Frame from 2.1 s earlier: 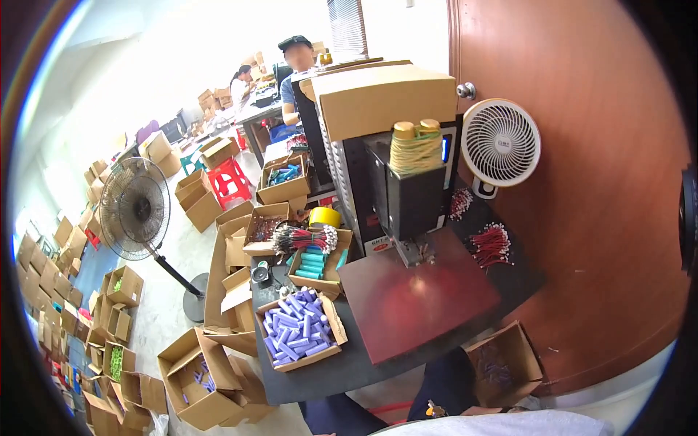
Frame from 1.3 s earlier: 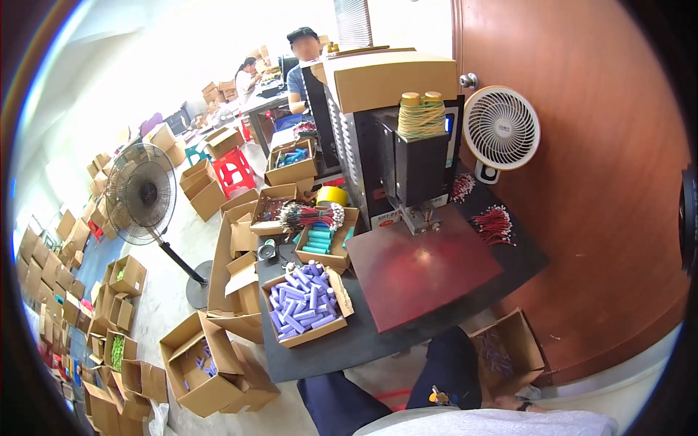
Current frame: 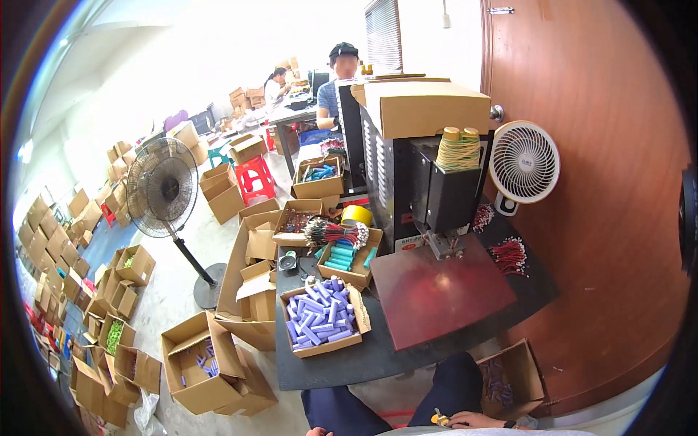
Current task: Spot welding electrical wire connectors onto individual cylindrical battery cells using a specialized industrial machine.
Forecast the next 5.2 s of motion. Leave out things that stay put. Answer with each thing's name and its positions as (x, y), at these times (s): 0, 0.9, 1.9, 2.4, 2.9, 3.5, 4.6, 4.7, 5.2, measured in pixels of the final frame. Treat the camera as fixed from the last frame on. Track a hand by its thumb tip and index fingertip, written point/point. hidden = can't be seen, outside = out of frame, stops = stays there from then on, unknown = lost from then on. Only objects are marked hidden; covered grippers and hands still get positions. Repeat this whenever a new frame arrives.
left hand: (330, 433)/(324, 431) (332, 433)/(325, 432) (330, 433)/(324, 431) (329, 434)/(323, 433) (330, 434)/(323, 432) (327, 429)/(328, 433) outside outside outside
right hand: (454, 427)/(449, 424) (461, 431)/(451, 427) (455, 429)/(443, 424) (480, 431)/(476, 426) (461, 424)/(459, 419) (464, 424)/(465, 420) (446, 414)/(454, 409) stops

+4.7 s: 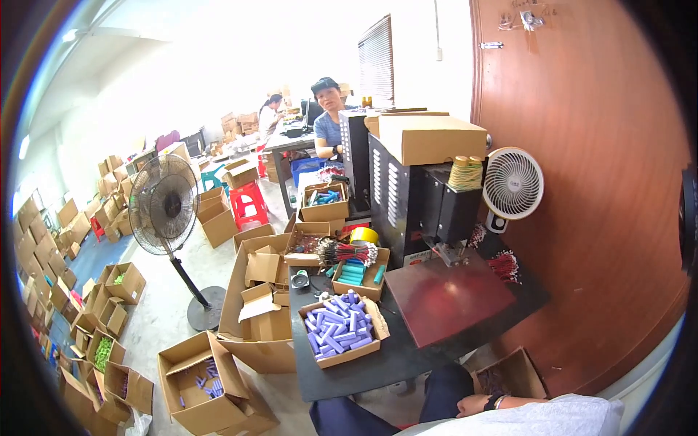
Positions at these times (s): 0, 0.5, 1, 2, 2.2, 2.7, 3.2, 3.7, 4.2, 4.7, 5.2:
left hand: outside outside outside (270, 338)/(264, 337) (276, 363)/(265, 356) outside outside (270, 384)/(270, 383) (278, 387)/(276, 384) (254, 409)/(266, 399) unknown
right hand: (456, 419)/(464, 414) (456, 420)/(461, 416) (463, 394)/(465, 391) (506, 422)/(506, 422) (512, 427)/(513, 425) outside (509, 429)/(511, 428) (512, 382)/(514, 384) (491, 423)/(495, 422) (501, 391)/(502, 390) outside

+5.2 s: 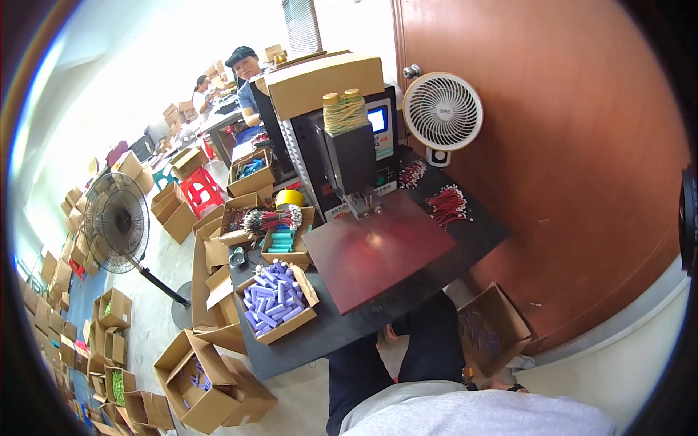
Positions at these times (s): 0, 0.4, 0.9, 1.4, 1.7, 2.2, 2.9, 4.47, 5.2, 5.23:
red and black wire with white connector: hidden hidden hidden (459, 219) (456, 222) (481, 206) (376, 307) hidden hidden hidden
purple cylindrical battery cell: hidden hidden hidden hidden hidden hidden hidden (371, 278) (308, 314) (308, 316)
right hand: (479, 391)/(479, 391) (469, 362)/(472, 360) (465, 342)/(467, 341) (475, 246)/(475, 243) (471, 225)/(473, 224) (502, 214)/(505, 214) (416, 288)/(413, 274) (458, 252)/(455, 252) (336, 331)/(339, 333) (333, 332)/(337, 334)

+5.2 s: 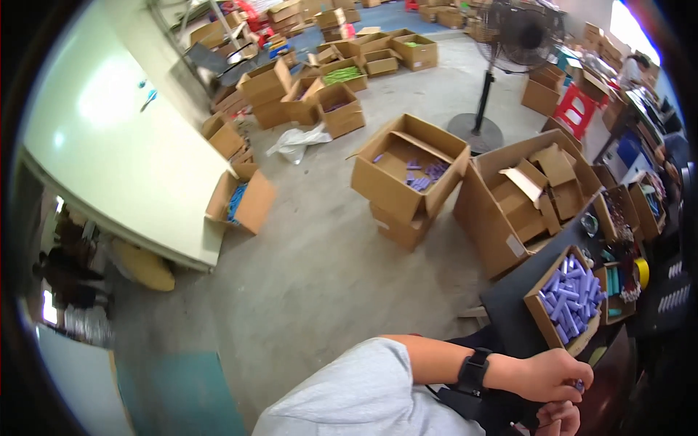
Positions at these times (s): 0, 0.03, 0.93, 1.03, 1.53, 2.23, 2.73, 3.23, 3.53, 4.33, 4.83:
purple cylindrical battery cell: (579, 386) (577, 386) (604, 382) (605, 385) (610, 389) stops
left hand: (571, 398)/(580, 386) (570, 396)/(580, 385) (600, 389)/(605, 381) (601, 390)/(607, 382) (605, 395)/(612, 386) stops
right hand: (557, 417)/(552, 416) (557, 414)/(552, 414) (598, 425)/(594, 424) (607, 412)/(603, 410) (613, 400)/(609, 399) (614, 402)/(612, 399) stops

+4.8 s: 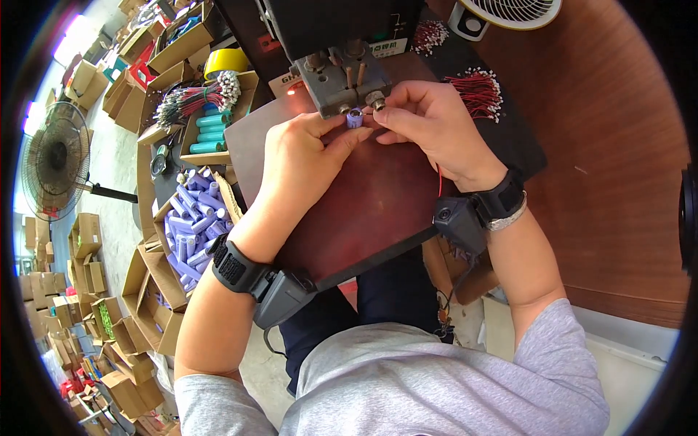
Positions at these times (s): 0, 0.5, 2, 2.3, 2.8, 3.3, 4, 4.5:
red and black wire with white connector: (438, 169) (438, 170) (443, 154) (412, 148) stops
left hand: (359, 136)/(349, 122) (359, 136)/(348, 120) (363, 155)/(352, 144) (366, 144)/(349, 136) (362, 140)/(344, 138) stops
right hand: (379, 109)/(374, 114) (378, 109)/(373, 114) (398, 128)/(394, 130) (379, 108)/(378, 113) stops

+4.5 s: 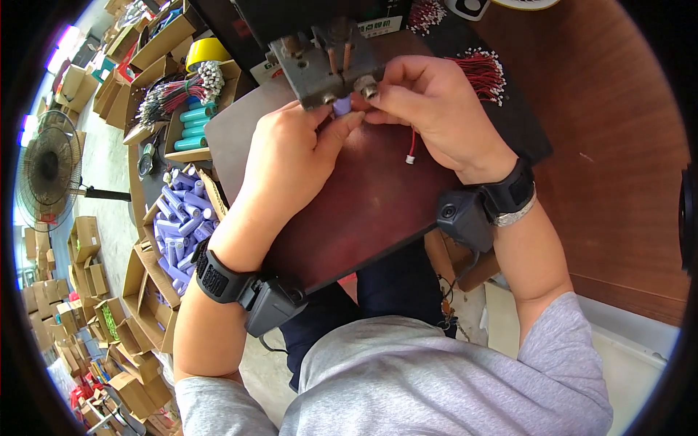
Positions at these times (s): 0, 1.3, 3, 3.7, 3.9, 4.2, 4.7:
red and black wire with white connector: hidden hidden (489, 102) (508, 128) (446, 166) (377, 250) (367, 271)
left hand: (355, 124)/(335, 123) (351, 128)/(333, 130) (336, 144)/(333, 133) (337, 124)/(347, 129) (321, 183)/(344, 190) (329, 256)/(327, 241) (197, 252)/(190, 242)
right hand: (372, 93)/(367, 97) (372, 98)/(371, 103) (507, 112)/(508, 109) (565, 136)/(571, 131) (505, 165)/(516, 159) (396, 256)/(389, 224) (391, 269)/(386, 263)

